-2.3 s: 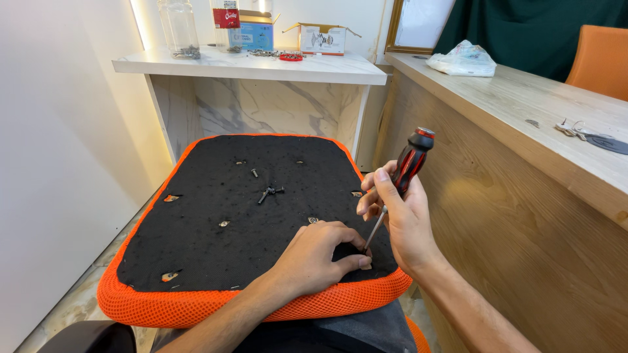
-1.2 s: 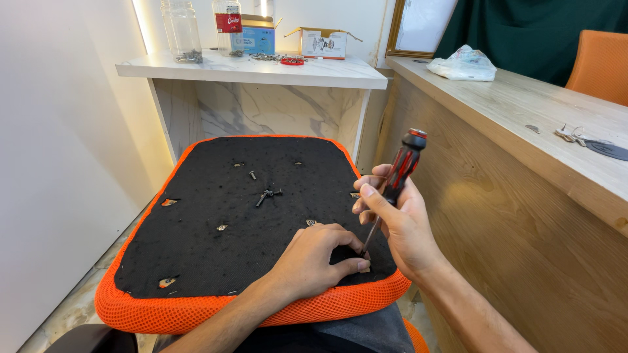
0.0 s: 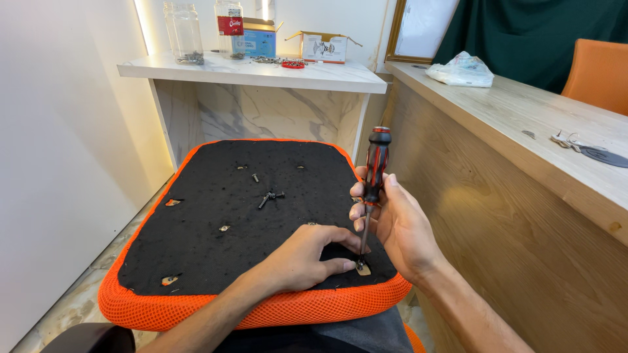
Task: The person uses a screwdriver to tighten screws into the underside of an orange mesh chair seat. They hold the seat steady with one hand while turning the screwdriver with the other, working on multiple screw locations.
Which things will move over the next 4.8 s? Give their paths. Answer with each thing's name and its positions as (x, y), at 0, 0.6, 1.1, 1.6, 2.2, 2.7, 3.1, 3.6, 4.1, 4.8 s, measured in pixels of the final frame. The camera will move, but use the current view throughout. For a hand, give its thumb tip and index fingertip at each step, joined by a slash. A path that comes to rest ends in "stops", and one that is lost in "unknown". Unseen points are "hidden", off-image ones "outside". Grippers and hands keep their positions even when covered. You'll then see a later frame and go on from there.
red and black screwdriver: (372, 186) (380, 189) (375, 190) (358, 190) (375, 189) (381, 190) (374, 190) (378, 189) (368, 190) (370, 191)
left hand: (355, 267)/(364, 250) (348, 262)/(358, 257) (345, 262)/(355, 257) (348, 261)/(356, 258) (347, 261)/(357, 259) (348, 261)/(357, 258) (344, 260)/(358, 258) (340, 261)/(357, 260) stops
right hand: (395, 177)/(361, 177) (386, 177)/(365, 175) (388, 176)/(357, 168) (363, 189)/(346, 183) (375, 182)/(362, 184) (388, 180)/(360, 182) (373, 183)/(360, 183) (384, 180)/(357, 180) (382, 180)/(346, 182) (371, 181)/(357, 185)

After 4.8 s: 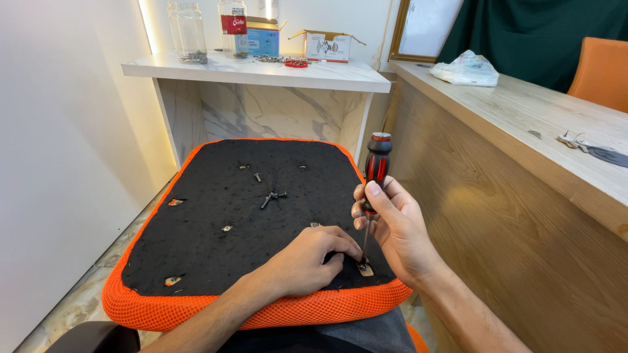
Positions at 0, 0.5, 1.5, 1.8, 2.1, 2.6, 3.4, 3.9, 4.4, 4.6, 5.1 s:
red and black screwdriver: (374, 191) (389, 191) (378, 193) (384, 193) (390, 193) (380, 195) (376, 191) (365, 194) (377, 192) (387, 195) (374, 194)
left hand: (339, 260)/(361, 260) (347, 257)/(355, 233) (353, 260)/(354, 241) stops
right hand: (375, 182)/(361, 185) (386, 180)/(369, 176) (372, 186)/(364, 184) (405, 173)/(365, 173) (382, 182)/(373, 187) (368, 189)/(363, 186) (389, 183)/(363, 180) (375, 188)/(353, 186) (386, 183)/(363, 179) (375, 186)/(373, 186) (370, 189)/(363, 185)

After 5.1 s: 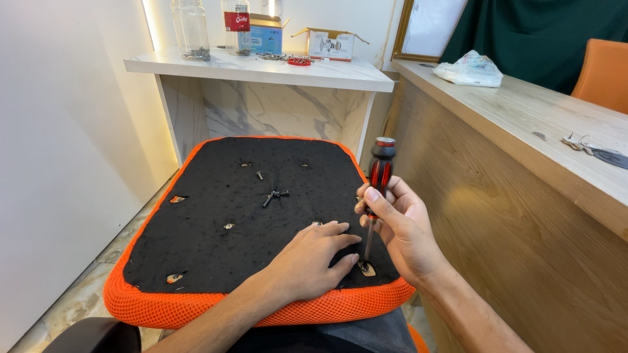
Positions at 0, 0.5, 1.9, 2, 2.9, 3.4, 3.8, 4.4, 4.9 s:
red and black screwdriver: (377, 193) (383, 193) (377, 195) (389, 195) (379, 195) (380, 194) (385, 194) stops
left hand: (355, 259)/(356, 240) (353, 260)/(355, 241) (353, 259)/(355, 241) (354, 259)/(355, 240) (353, 260)/(355, 242) (370, 276)/(360, 243) (370, 275)/(360, 242) (367, 277)/(367, 261) (364, 272)/(357, 263)
right hand: (373, 188)/(366, 184) (375, 187)/(370, 185) (374, 190)/(366, 186) (379, 183)/(374, 182) (375, 186)/(367, 182) (377, 184)/(370, 179) (378, 187)/(373, 183) (384, 180)/(374, 185) (378, 183)/(370, 186)

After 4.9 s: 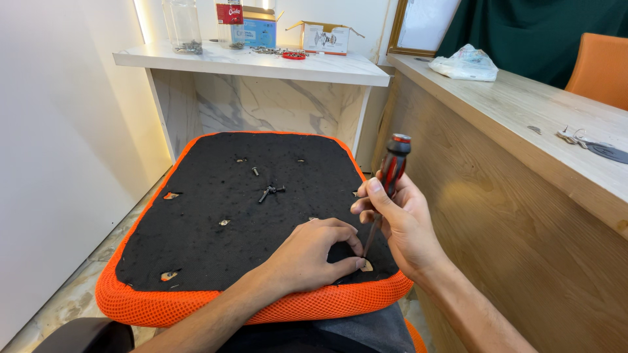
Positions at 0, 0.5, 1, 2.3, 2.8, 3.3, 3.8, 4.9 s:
left hand: (361, 268)/(354, 259) (363, 268)/(356, 258) (361, 267)/(356, 259) (359, 285)/(367, 275) (340, 261)/(358, 256) (339, 261)/(358, 259) (340, 261)/(358, 262) (362, 271)/(360, 260)
right hand: (375, 179)/(367, 181) (371, 178)/(364, 183) (370, 192)/(371, 192) (395, 180)/(379, 170) (408, 177)/(363, 190) (404, 179)/(374, 183) (394, 181)/(364, 186) (390, 181)/(362, 173)

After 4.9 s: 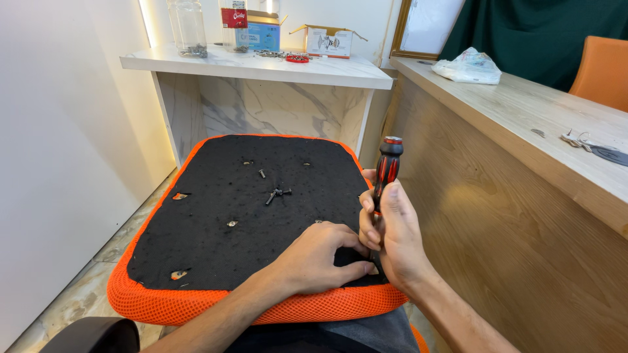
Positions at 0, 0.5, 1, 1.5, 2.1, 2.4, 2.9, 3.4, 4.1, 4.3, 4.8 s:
red and black screwdriver: (382, 193) (391, 195) (389, 194) (387, 194) (380, 194) (395, 195) (410, 199) (386, 189) (387, 196) (394, 191) (382, 198)
dark metal screw: hidden (370, 266) (371, 266) (370, 267) (373, 268) (372, 266) (372, 265) (375, 264) (375, 292) stops
left hand: (368, 272)/(366, 261) (371, 267)/(364, 261) (369, 266)/(363, 261) (368, 266)/(363, 261) (369, 266)/(363, 259) (368, 265)/(364, 261) (367, 266)/(364, 261) (368, 268)/(367, 252) (312, 209)/(305, 181) (254, 188)/(232, 158) (226, 197)/(192, 176)
right hand: (396, 184)/(368, 176) (417, 174)/(371, 176) (407, 176)/(370, 181) (408, 179)/(370, 178) (396, 180)/(364, 181) (405, 179)/(372, 176) (406, 182)/(384, 182) (379, 191)/(367, 186) (377, 191)/(372, 207) (381, 185)/(374, 196) (368, 200)/(373, 206)

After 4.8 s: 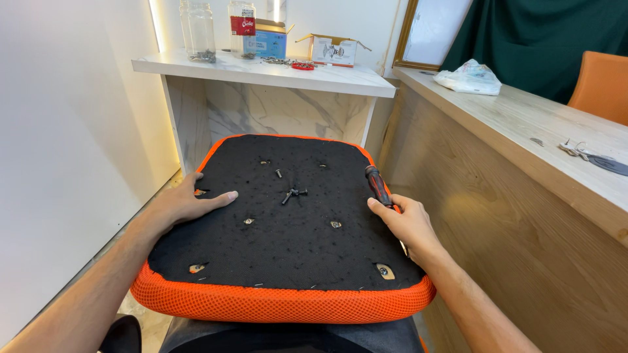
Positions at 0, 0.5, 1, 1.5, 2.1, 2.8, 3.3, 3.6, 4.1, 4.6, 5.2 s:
red and black screwdriver: (386, 202) (399, 213) (404, 203) (364, 180) (363, 183) (362, 183) (362, 184) (361, 183) (371, 175) (347, 140) (341, 185)
orange mesh chair seat: (285, 220) (283, 226) (285, 241) stops
dark metal screw: (301, 192) (301, 192) (301, 192) (301, 192) hidden hidden (304, 205) (299, 206) (296, 203) (297, 201) (265, 146)
left hand: (232, 199)/(197, 177) (225, 205)/(193, 181) (250, 213)/(227, 183) (308, 219)/(302, 207) (309, 205)/(300, 203) (305, 193)/(307, 182) (307, 215)/(305, 207) (302, 216)/(297, 206) (303, 214)/(309, 206) (304, 215)/(306, 190) (276, 156)/(270, 138)
right hand: (372, 203)/(376, 210) (386, 210)/(384, 222) (392, 200)/(388, 206) (367, 162)/(353, 174) (368, 166)/(352, 178) (368, 165)/(351, 178) (369, 165)/(352, 179) (367, 166)/(351, 180) (375, 164)/(367, 165) (346, 128)/(340, 150) (339, 187)/(353, 199)

